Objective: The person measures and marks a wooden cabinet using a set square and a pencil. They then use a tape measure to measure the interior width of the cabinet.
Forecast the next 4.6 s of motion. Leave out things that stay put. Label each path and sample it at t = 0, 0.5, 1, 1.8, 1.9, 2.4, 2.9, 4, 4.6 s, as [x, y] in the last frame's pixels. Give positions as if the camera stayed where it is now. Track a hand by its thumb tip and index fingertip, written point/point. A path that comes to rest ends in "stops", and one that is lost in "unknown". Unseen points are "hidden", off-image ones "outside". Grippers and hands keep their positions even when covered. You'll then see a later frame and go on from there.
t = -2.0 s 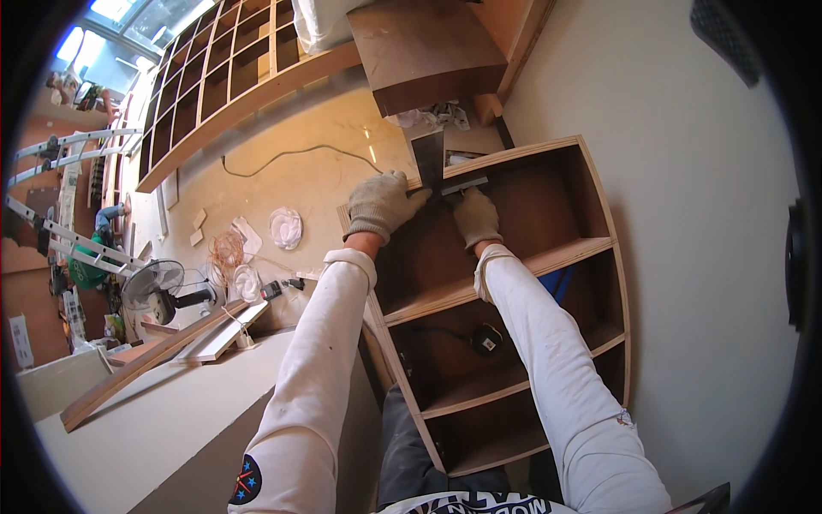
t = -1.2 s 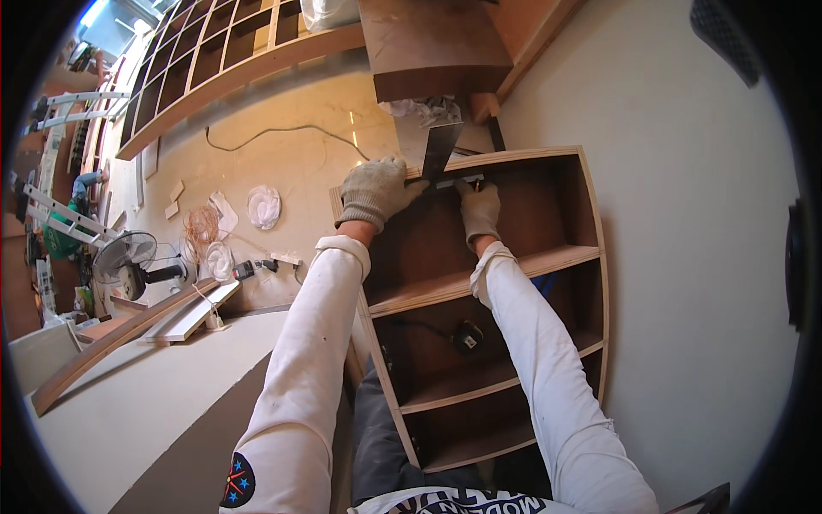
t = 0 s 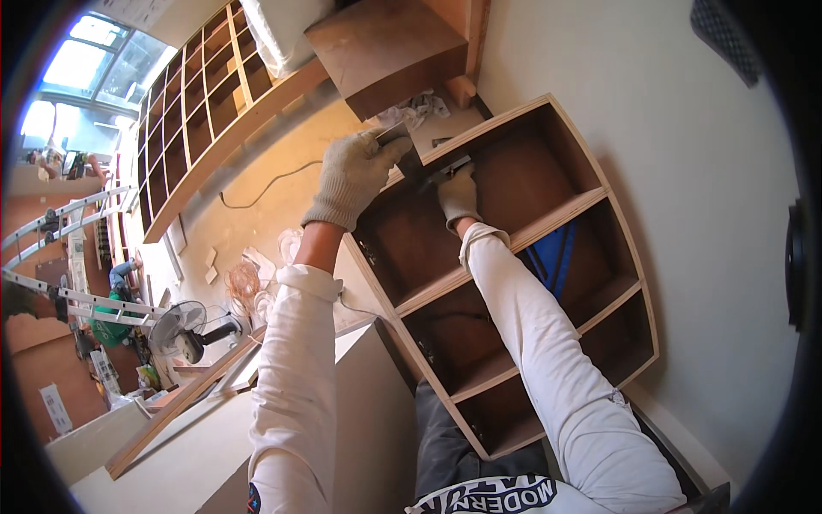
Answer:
left hand: [404, 145]/[392, 139] [402, 148]/[390, 142] [401, 147]/[391, 148] [407, 137]/[399, 128] [405, 142]/[399, 130] [407, 141]/[404, 129] stops
right hand: [435, 174]/[461, 166] [436, 174]/[464, 165] [434, 172]/[459, 168] [433, 173]/[459, 167] [434, 173]/[462, 166] [434, 173]/[459, 167] [432, 175]/[461, 167] [432, 174]/[463, 166] [449, 187]/[450, 187]

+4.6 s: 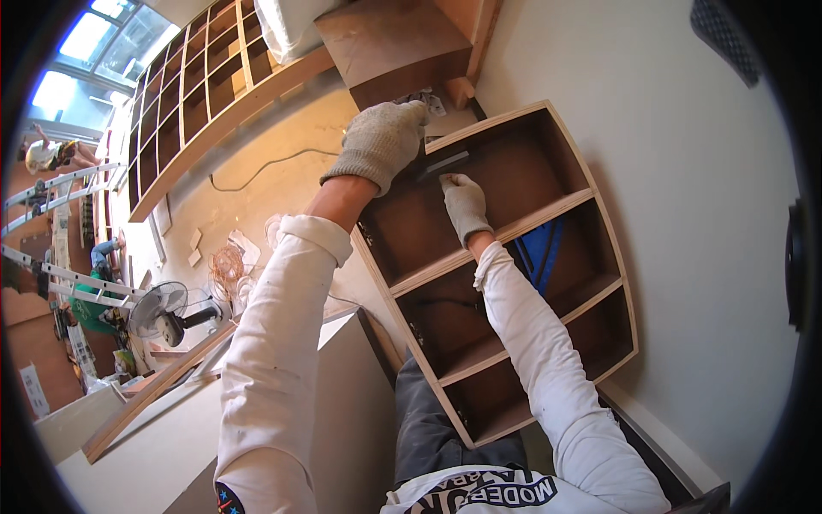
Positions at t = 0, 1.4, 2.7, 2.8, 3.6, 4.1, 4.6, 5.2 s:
yellow pencil: [451, 180] [449, 165] [421, 194] [420, 196] [416, 196] [414, 190] [414, 181] [417, 191]
right hand: [446, 180]/[446, 180] [444, 169]/[444, 167] [420, 212]/[417, 214] [419, 209]/[417, 210] [413, 203]/[411, 206] [413, 197]/[410, 202] [413, 188]/[408, 194] [414, 202]/[410, 214]

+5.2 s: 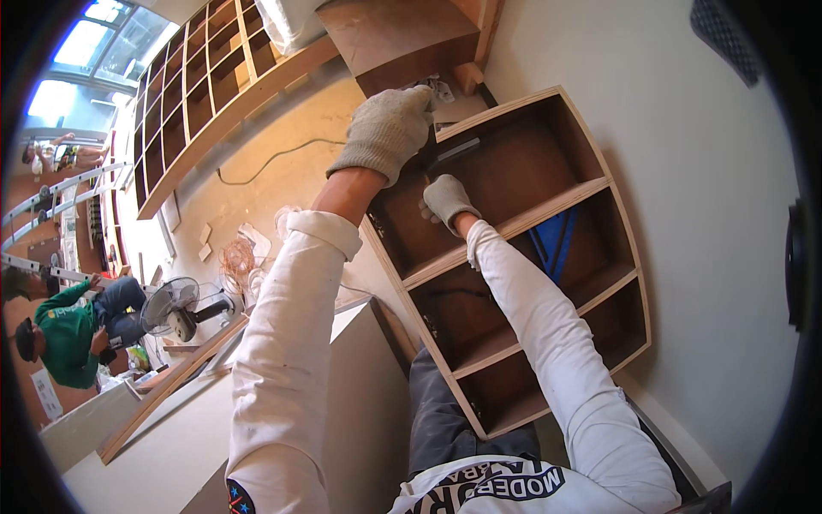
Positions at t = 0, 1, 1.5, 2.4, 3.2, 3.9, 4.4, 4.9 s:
steel L-shaped try square: [430, 148] [430, 160] [469, 214] [467, 223] stops
yellow pencil: [429, 180] [502, 332] [567, 393] [564, 365] [554, 350] [586, 193] [576, 222] [577, 225]
left hand: [428, 115]/[423, 104] [429, 123]/[428, 117] [502, 264]/[502, 243] [422, 398]/[416, 397] [435, 354]/[418, 334] [445, 364]/[423, 357] [440, 366]/[429, 364] [441, 367]/[432, 372]
right hand: [425, 191]/[422, 203] [503, 344]/[496, 348] [564, 404]/[560, 399] [568, 372]/[570, 364] [562, 359]/[559, 356] [594, 201]/[593, 196] [588, 226]/[586, 218] [588, 227]/[588, 220]

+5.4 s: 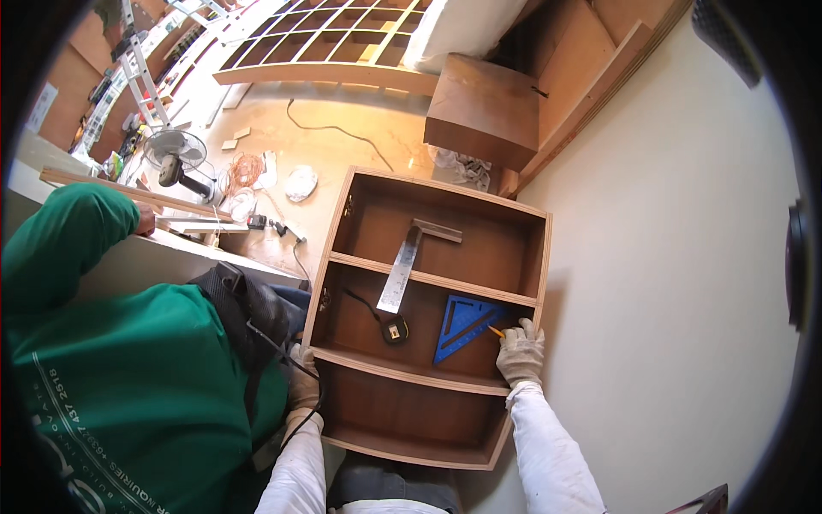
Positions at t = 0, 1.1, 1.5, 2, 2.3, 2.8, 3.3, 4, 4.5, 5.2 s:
steel L-shaped try square: [407, 252] [407, 252] [407, 252] [407, 252] [407, 252] [409, 253] [361, 392] [382, 394] [393, 390] [393, 390]
left hand: [308, 351]/[298, 346] [304, 350]/[293, 346] [303, 350]/[295, 349] [304, 348]/[295, 345] [334, 329]/[324, 313] [400, 291]/[405, 298] [305, 441]/[312, 444] [331, 421]/[335, 425] [339, 409]/[333, 399] [440, 324]/[426, 325]

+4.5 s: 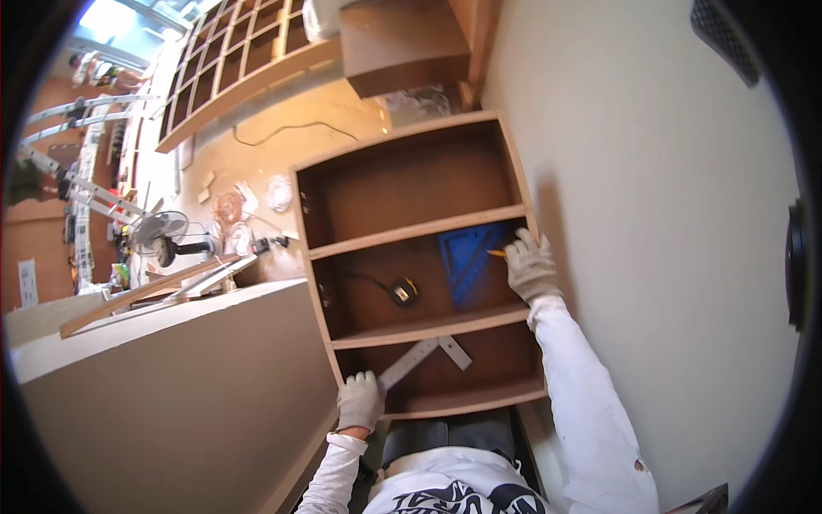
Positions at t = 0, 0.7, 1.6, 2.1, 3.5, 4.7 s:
yellow pencil: [497, 253] [492, 252] [499, 252] [499, 252] [510, 252] [514, 252]
blue triangular set square: [466, 254] [461, 256] [399, 173] [392, 187] [402, 179] [403, 174]
wooden cabinet with three compartments: [421, 276] [417, 274] [431, 275] [427, 278] [436, 273] [439, 266]
left hand: [384, 385]/[377, 378] [444, 267]/[434, 272] [377, 186]/[371, 190] [371, 192]/[364, 195] [380, 195]/[379, 197] [380, 193]/[382, 194]

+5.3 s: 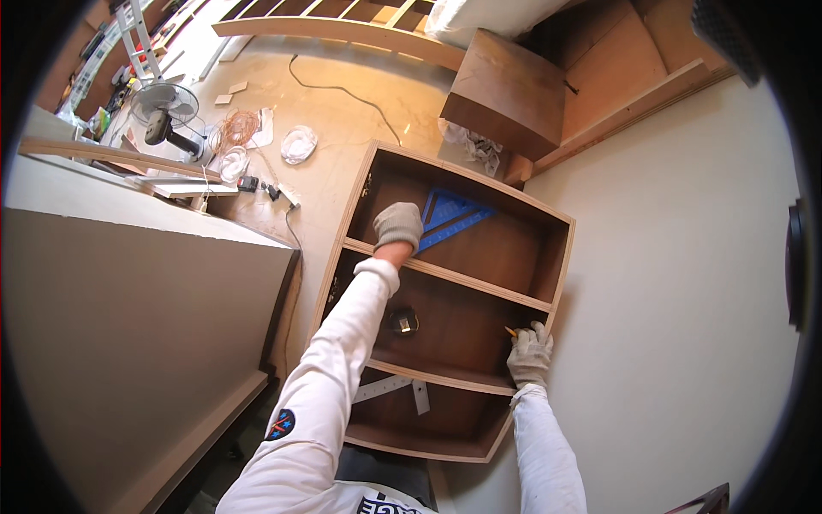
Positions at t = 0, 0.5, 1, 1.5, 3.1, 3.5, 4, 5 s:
yellow pencil: [511, 332] [516, 332] [523, 332] [475, 225] [461, 224] [462, 221] [466, 217] [480, 240]
left hand: [422, 223]/[417, 225] [464, 247]/[456, 239] [471, 251]/[465, 252] [461, 254]/[448, 247] [460, 249]/[451, 244] [462, 249]/[454, 238] [465, 255]/[454, 245] [467, 247]/[455, 243]
right hand: [517, 339]/[520, 333] [519, 339]/[523, 334] [524, 339]/[527, 332] [478, 234]/[482, 234] [462, 228]/[464, 220] [465, 226]/[467, 216] [469, 224]/[471, 215] [490, 246]/[491, 233]

